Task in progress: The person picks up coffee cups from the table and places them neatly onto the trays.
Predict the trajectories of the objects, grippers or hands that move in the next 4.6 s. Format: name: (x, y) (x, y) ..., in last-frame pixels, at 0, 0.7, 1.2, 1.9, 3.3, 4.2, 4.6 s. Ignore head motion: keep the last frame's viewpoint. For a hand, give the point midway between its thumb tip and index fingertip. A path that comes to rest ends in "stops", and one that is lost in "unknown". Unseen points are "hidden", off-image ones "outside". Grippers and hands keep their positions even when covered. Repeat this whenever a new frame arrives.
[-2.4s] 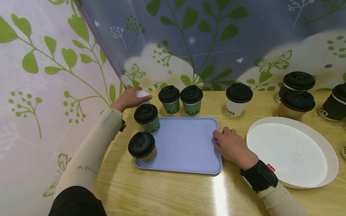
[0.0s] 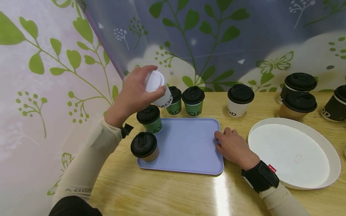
white cup with white lid: (159, 89) (170, 100) (175, 107) (178, 109) (180, 116) (179, 119) (179, 119)
left hand: (162, 80) (175, 93) (181, 101) (185, 102) (186, 109) stops

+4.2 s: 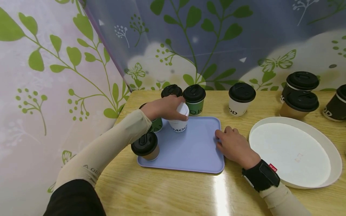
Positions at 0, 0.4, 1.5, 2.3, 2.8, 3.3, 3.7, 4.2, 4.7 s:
left hand: (186, 110) (186, 110) (188, 106) (174, 86) (172, 87) (176, 88) (178, 89) stops

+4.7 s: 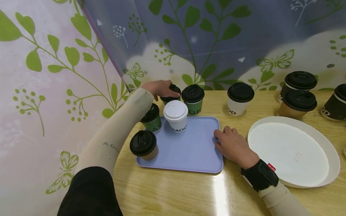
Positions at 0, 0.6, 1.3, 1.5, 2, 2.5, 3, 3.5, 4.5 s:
green cup with black lid: (172, 95) (171, 91) (168, 77) (166, 74) (163, 79) (164, 106) (169, 118) (175, 131) (178, 141)
left hand: (177, 90) (175, 86) (168, 70) (166, 67) (164, 71) (168, 95) (174, 107) (179, 122) (183, 133)

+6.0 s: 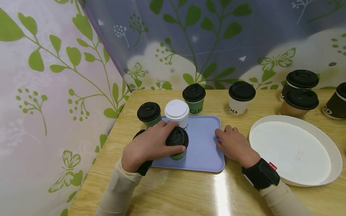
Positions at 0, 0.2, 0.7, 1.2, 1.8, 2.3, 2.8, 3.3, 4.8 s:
left hand: (182, 135) (183, 136) (181, 134) (180, 133) (179, 133) (181, 134) (182, 133) (182, 133) (195, 91)

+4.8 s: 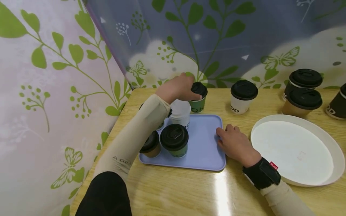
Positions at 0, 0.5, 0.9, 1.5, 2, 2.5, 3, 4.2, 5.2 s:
green cup with black lid: (197, 98) (197, 98) (197, 98) (197, 98) (197, 98) (197, 99) (197, 99) (202, 96) (205, 103)
left hand: (197, 90) (202, 88) (203, 90) (202, 91) (201, 90) (201, 91) (201, 90) (206, 87) (210, 96)

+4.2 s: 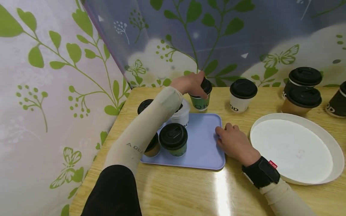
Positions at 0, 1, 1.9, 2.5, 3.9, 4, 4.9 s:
green cup with black lid: (201, 95) (204, 102) (204, 110) (206, 116) (205, 113) stops
left hand: (205, 86) (209, 95) (209, 105) (210, 110) (210, 107) (210, 107) (219, 100)

